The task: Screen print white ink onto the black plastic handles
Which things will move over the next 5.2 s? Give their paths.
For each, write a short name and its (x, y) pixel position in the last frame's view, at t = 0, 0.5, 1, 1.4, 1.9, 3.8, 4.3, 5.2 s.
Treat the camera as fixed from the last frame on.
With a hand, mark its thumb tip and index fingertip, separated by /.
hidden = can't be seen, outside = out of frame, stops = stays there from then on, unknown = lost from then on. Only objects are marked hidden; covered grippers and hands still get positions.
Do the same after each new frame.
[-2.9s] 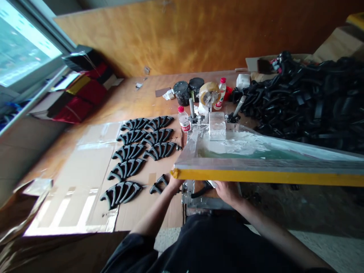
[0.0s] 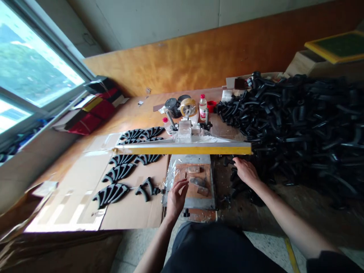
aluminium screen printing frame: (185, 144) (185, 144) (193, 167) (197, 176) (197, 176) (206, 138) (200, 176) (194, 176)
ink-covered squeegee: (185, 130) (185, 130) (185, 130) (186, 163) (184, 182) (186, 127) (186, 127) (181, 179)
black plastic handle: (233, 161) (185, 177) hidden hidden hidden (125, 195) stops
left hand: (187, 185)/(190, 183) (152, 168)/(155, 162) unknown
right hand: (235, 165)/(230, 161) (194, 179)/(187, 174) (219, 152)/(218, 147) (189, 167)/(188, 167) (192, 182)/(187, 183) (193, 175)/(186, 174) (217, 159)/(216, 159) (191, 179)/(185, 180)

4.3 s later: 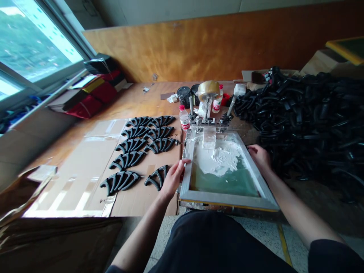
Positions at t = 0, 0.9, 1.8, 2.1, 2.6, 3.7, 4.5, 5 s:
aluminium screen printing frame: (223, 167) (215, 166) (233, 135) (229, 129) (229, 129) (222, 167) (215, 166) (219, 168)
ink-covered squeegee: (209, 137) (206, 168) (210, 118) (210, 118) (210, 118) (210, 118) (211, 171) (209, 142)
black plastic handle: hidden hidden (211, 164) (192, 176) (149, 181) stops
left hand: (184, 161)/(190, 160) (192, 174)/(189, 166) (185, 140)/(193, 140) (196, 176)/(201, 181) (154, 182)/(156, 191) (186, 161)/(191, 160) (191, 174)/(189, 167) (188, 168)/(188, 161)
right hand: (242, 150)/(239, 151) (215, 169)/(209, 170) (216, 166)/(219, 166) (207, 176)/(205, 177) (254, 165)/(246, 162) (244, 152)/(237, 152) (216, 170)/(212, 172) (210, 145)/(207, 135)

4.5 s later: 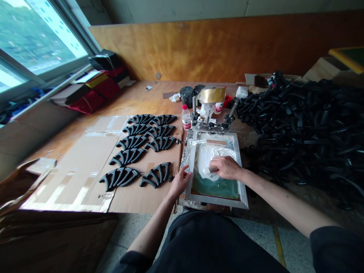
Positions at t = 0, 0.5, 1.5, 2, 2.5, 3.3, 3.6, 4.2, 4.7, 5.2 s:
aluminium screen printing frame: (215, 167) (219, 168) (236, 129) (236, 129) (236, 129) (236, 129) (236, 129) (220, 168) (216, 167) (217, 167)
ink-covered squeegee: (211, 171) (211, 142) (213, 117) (213, 117) (213, 117) (213, 117) (213, 117) (213, 117) (212, 173) (209, 158)
black plastic handle: (154, 177) (154, 177) (154, 177) (157, 171) (151, 154) (158, 157) stops
black plastic handle: (147, 181) (147, 181) (147, 181) (151, 174) (145, 156) (151, 158) stops
black plastic handle: hidden hidden (164, 181) (143, 178) (139, 158) (145, 161) stops
black plastic handle: (160, 173) (160, 173) (160, 173) (165, 166) (159, 155) (163, 156) stops
black plastic handle: (167, 170) (167, 170) (167, 170) (172, 163) (166, 153) (170, 155) stops
left hand: (191, 173)/(189, 166) (189, 167)/(188, 160) (162, 178)/(168, 183) (153, 178)/(157, 184) unknown
right hand: (215, 170)/(212, 173) (211, 145)/(208, 135) (171, 182)/(172, 180) (164, 172)/(170, 169) (161, 165)/(162, 159) (220, 167)/(211, 162) (209, 168)/(204, 164) (243, 148)/(242, 143) (218, 170)/(211, 173) (211, 162)/(205, 156)

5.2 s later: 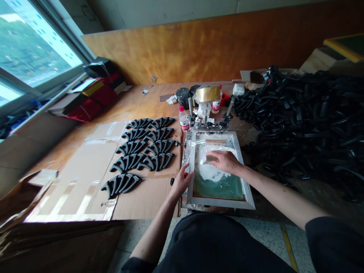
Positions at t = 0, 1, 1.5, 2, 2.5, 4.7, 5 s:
aluminium screen printing frame: (218, 168) (230, 127) (230, 127) (222, 167) (217, 167) (233, 126) (233, 126)
ink-covered squeegee: (209, 159) (211, 116) (211, 116) (211, 116) (209, 163) (210, 116) (210, 116)
black plastic handle: hidden hidden (215, 166) hidden hidden hidden (155, 189)
right hand: (211, 163)/(205, 157) (234, 171)/(238, 176) (220, 167)/(215, 163) (241, 152)/(237, 149) (214, 164)/(210, 165) (259, 166)/(252, 164) (255, 164)/(250, 163)

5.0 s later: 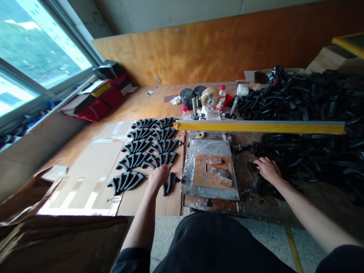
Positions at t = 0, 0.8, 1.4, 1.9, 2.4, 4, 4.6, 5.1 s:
aluminium screen printing frame: (239, 126) (224, 169) (219, 167) (220, 168) (241, 122) (226, 166) (220, 167) (220, 168)
ink-covered squeegee: (213, 114) (213, 114) (216, 176) (212, 152) hidden (213, 137) (215, 174) (216, 161)
black plastic handle: (254, 166) hidden hidden hidden (157, 185) stops
left hand: (172, 166)/(169, 171) (191, 167)/(193, 163) (195, 173)/(193, 168) (195, 172)/(192, 165) (180, 130)/(190, 128) (186, 163)/(193, 162) (195, 176)/(192, 167) (195, 175)/(192, 167)
right hand: (259, 165)/(254, 164) (246, 148)/(245, 145) (223, 175)/(216, 178) (211, 159)/(206, 151) (230, 153)/(232, 154) (244, 154)/(238, 151) (223, 171)/(218, 175) (216, 165)/(211, 161)

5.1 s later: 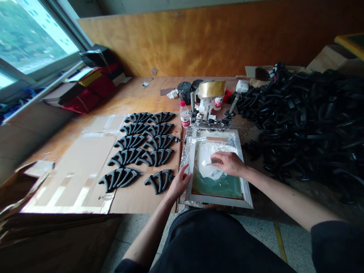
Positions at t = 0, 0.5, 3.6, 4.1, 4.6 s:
aluminium screen printing frame: (217, 166) (238, 139) (235, 128) stops
ink-covered squeegee: (214, 160) (216, 116) stops
black plastic handle: hidden (212, 165) (201, 173) (198, 179) (196, 181)
small white wiping cloth: hidden hidden hidden (219, 162) (198, 173)
left hand: (191, 173)/(189, 165) (176, 133)/(188, 131) (199, 183)/(196, 188) (200, 187)/(194, 191) (200, 187)/(194, 191)

